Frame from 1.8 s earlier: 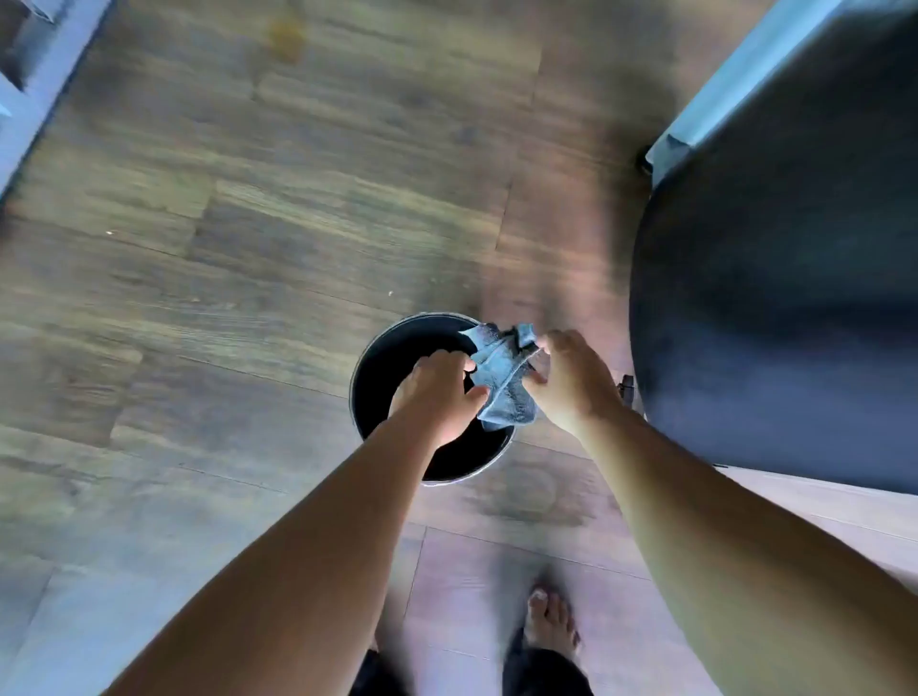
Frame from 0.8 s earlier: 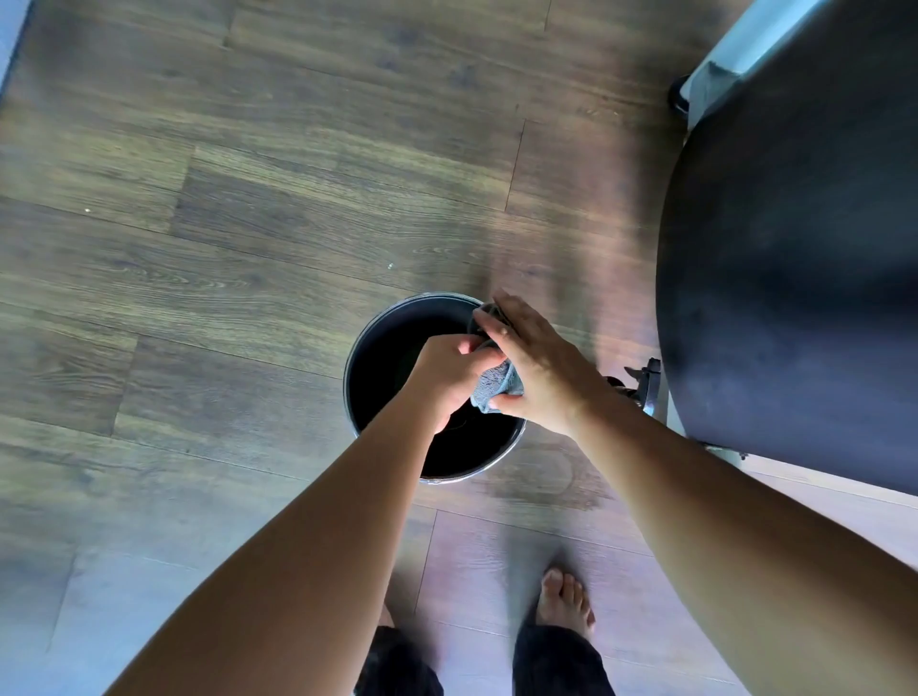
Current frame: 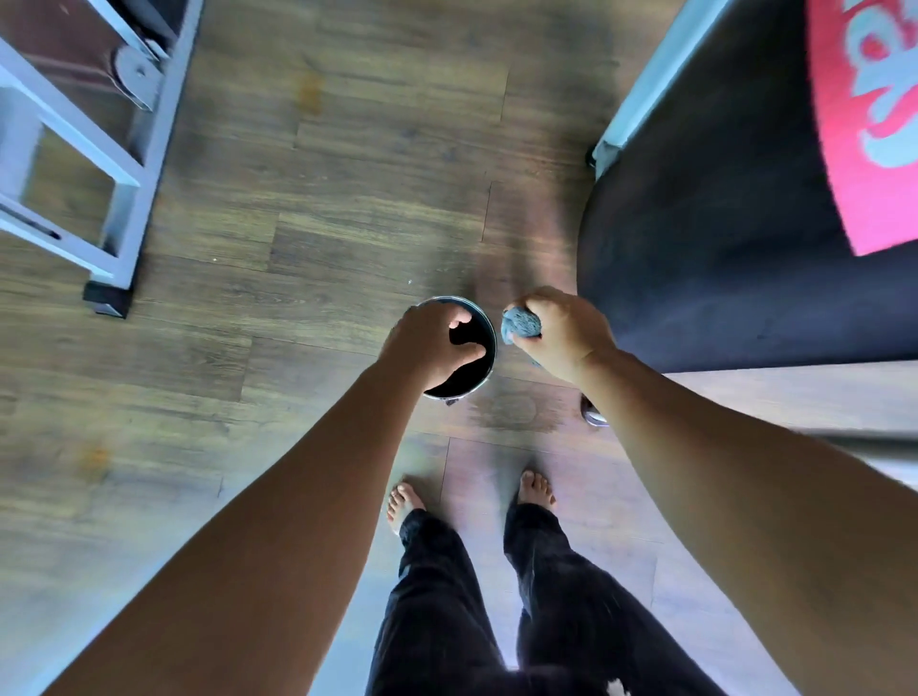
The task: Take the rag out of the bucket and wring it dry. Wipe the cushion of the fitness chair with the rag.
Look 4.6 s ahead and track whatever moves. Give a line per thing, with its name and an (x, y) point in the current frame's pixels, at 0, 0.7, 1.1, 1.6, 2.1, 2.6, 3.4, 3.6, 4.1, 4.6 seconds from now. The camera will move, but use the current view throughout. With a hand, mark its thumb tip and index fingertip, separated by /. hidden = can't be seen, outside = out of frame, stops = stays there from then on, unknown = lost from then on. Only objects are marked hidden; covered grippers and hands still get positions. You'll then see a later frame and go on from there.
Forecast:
gray-blue cleaning rag: (521, 324) (653, 563) outside outside outside outside outside outside outside outside
left hand: (481, 347)/(468, 319) (516, 506)/(535, 444) outside outside outside outside outside outside outside outside
right hand: (513, 330)/(514, 309) (664, 557)/(685, 524) outside outside outside outside outside outside outside outside

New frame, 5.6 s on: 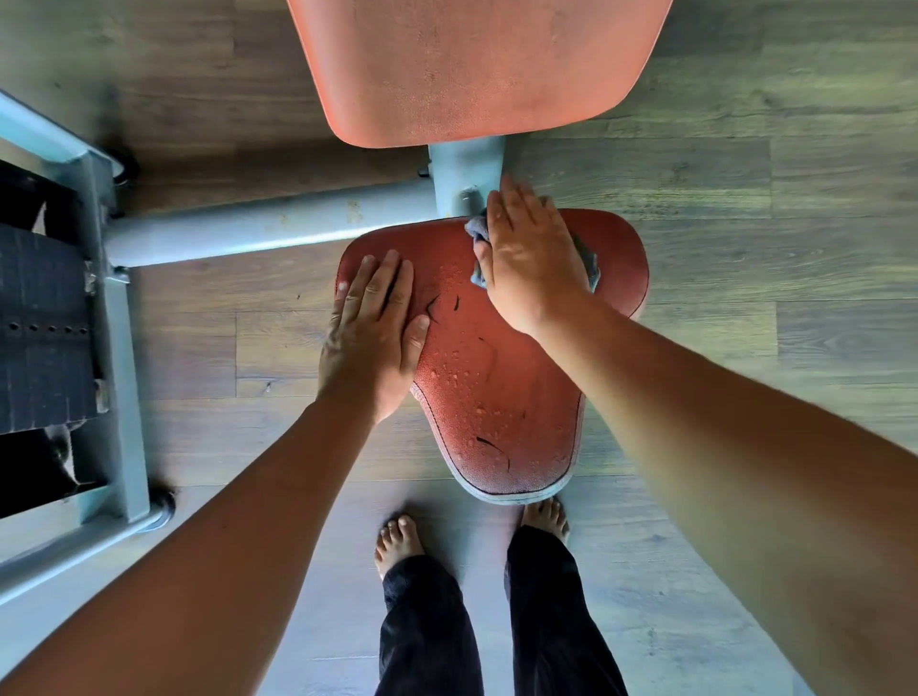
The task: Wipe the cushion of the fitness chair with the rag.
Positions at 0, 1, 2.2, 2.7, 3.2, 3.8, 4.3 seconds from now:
gray-blue cleaning rag: (522, 255) (588, 268) (451, 333) (432, 321) (380, 292) (418, 306) (461, 369)
left hand: (415, 312)/(398, 263) (416, 311)/(397, 264) (372, 327)/(348, 274) (362, 344)/(323, 288) (364, 354)/(318, 300) (389, 368)/(340, 306) (392, 367)/(351, 306)
right hand: (486, 240)/(503, 196) (555, 258)/(586, 214) (421, 337)/(421, 288) (391, 311)/(392, 262) (357, 298)/(350, 250) (385, 310)/(384, 253) (433, 398)/(437, 333)

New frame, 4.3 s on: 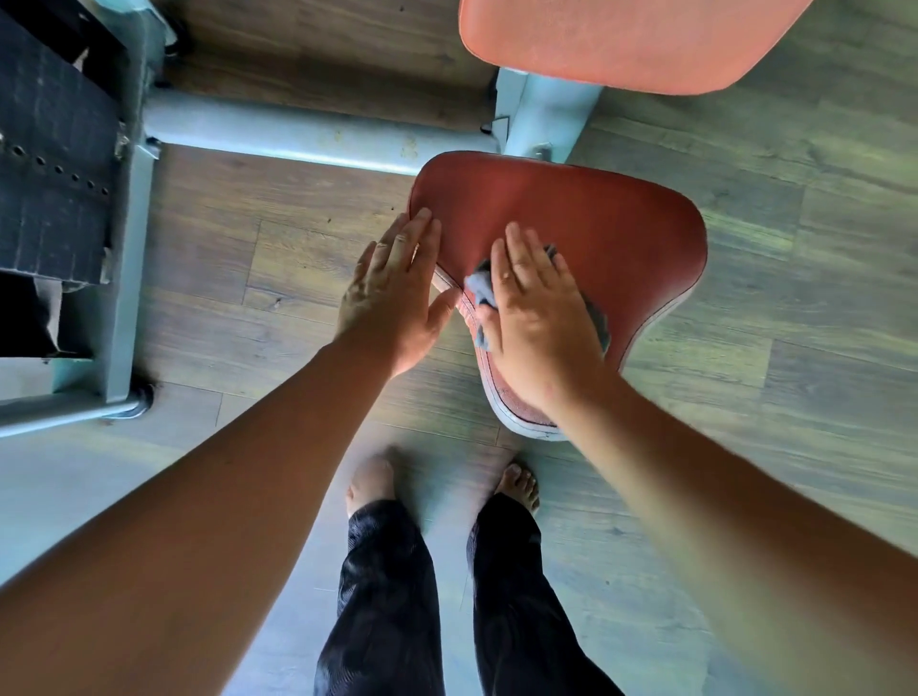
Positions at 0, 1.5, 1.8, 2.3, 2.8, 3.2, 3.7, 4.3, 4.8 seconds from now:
gray-blue cleaning rag: (522, 299) (539, 364) (563, 346) (591, 291) (605, 233) (602, 230) (608, 240) (662, 269) (611, 382)
left hand: (453, 283)/(427, 215) (489, 279)/(480, 222) (495, 275)/(481, 217) (521, 260)/(505, 206) (562, 273)/(546, 216) (560, 274)/(548, 216) (565, 273)/(558, 216) (577, 285)/(571, 230) (601, 296)/(573, 224)
right hand: (489, 320)/(506, 260) (514, 358)/(532, 299) (534, 343)/(564, 290) (569, 278)/(594, 235) (596, 238)/(621, 184) (596, 235)/(617, 185) (598, 249)/(611, 236) (662, 282)/(665, 255) (623, 394)/(648, 347)

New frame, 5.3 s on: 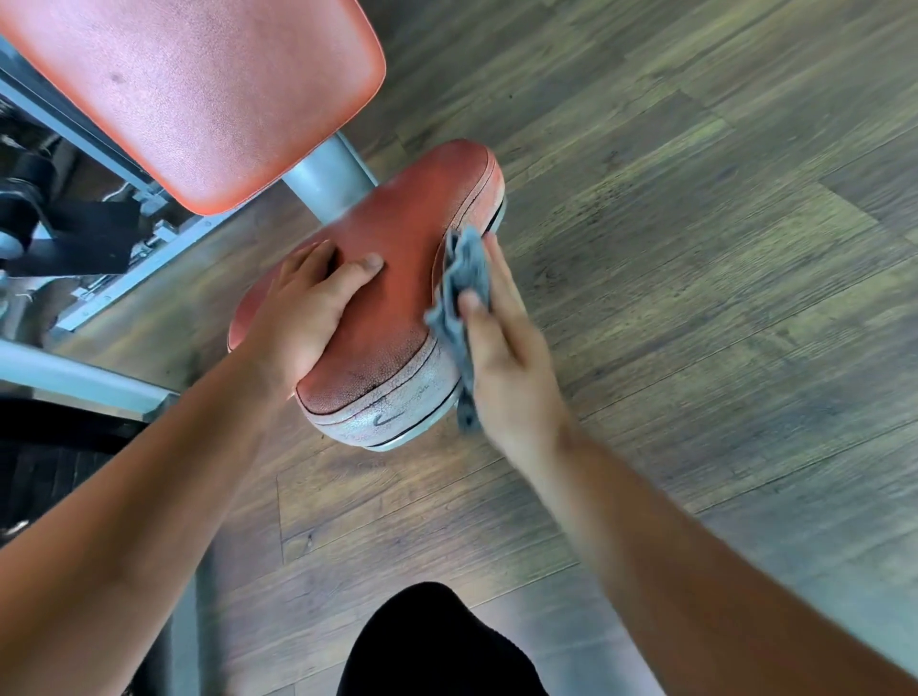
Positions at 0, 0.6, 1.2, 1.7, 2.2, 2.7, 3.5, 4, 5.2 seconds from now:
gray-blue cleaning rag: (458, 306) (451, 323) (459, 331) (447, 330) (395, 340) (383, 361) (382, 372) (350, 369) (145, 198)
left hand: (375, 251)/(345, 235) (376, 252)/(344, 239) (374, 251)/(347, 236) (375, 252)/(345, 235) (372, 247)/(364, 248) (341, 306)/(351, 256) (320, 326)/(357, 268) (336, 314)/(351, 267) (126, 229)/(135, 145)
right hand: (461, 288)/(479, 233) (456, 324)/(454, 261) (454, 336)/(456, 267) (448, 313)/(443, 253) (402, 352)/(392, 275) (380, 385)/(374, 299) (368, 413)/(349, 328) (333, 397)/(319, 329) (161, 190)/(108, 218)

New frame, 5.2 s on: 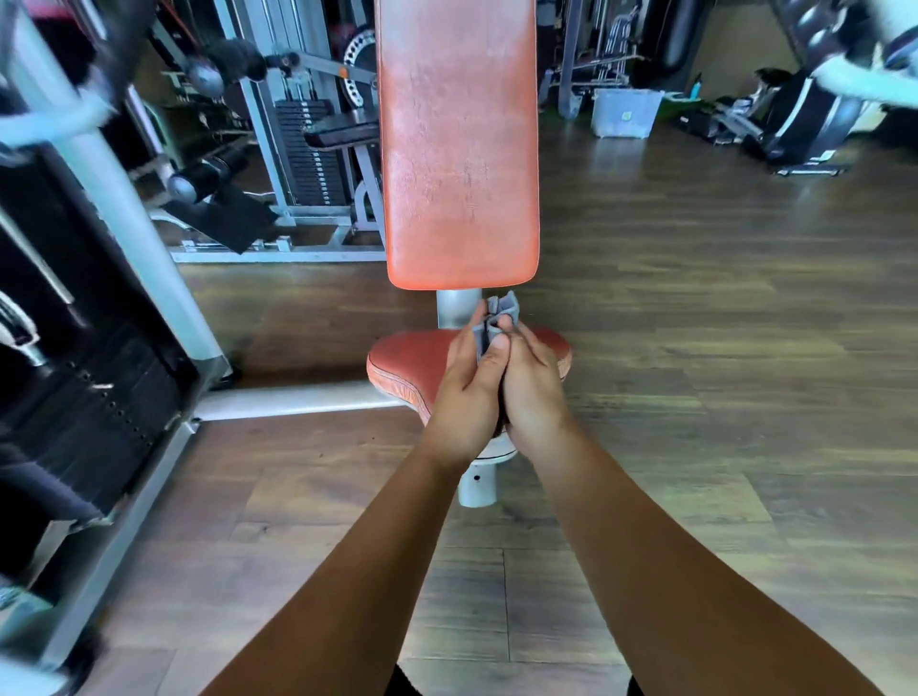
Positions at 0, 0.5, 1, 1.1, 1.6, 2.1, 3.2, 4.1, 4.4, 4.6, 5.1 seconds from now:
gray-blue cleaning rag: (496, 323) (391, 387) (389, 412) (388, 398) (423, 409) (410, 401) (412, 398) (375, 360) (379, 357) (395, 371) (391, 322)
left hand: (507, 337)/(497, 304) (366, 368)/(383, 352) (370, 411)/(375, 396) (384, 404)/(378, 390) (423, 429)/(399, 405) (422, 426)/(402, 404) (416, 420)/(398, 399) (395, 379)/(365, 361) (391, 373)/(362, 356) (402, 393)/(376, 371) (387, 335)/(386, 322)
right hand: (498, 321)/(474, 318) (437, 366)/(426, 349) (443, 398)/(419, 384) (442, 399)/(421, 385) (447, 397)/(421, 391) (443, 399)/(424, 394) (442, 400)/(422, 389) (441, 404)/(421, 383) (442, 404)/(421, 383) (439, 404)/(418, 383) (431, 378)/(425, 362)

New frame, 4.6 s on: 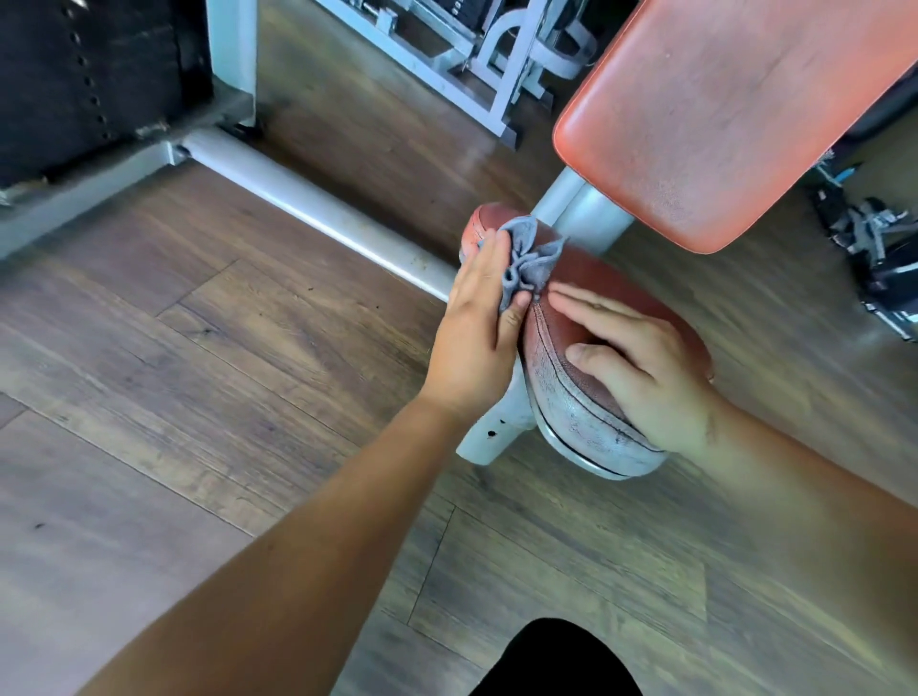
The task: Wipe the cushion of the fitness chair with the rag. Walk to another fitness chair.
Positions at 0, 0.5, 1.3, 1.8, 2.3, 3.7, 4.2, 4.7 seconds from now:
gray-blue cleaning rag: (525, 258) (633, 179) hidden hidden hidden outside outside outside
left hand: (517, 295)/(495, 240) (626, 197)/(616, 174) unknown
right hand: (572, 347)/(550, 296) (616, 310)/(598, 276) unknown

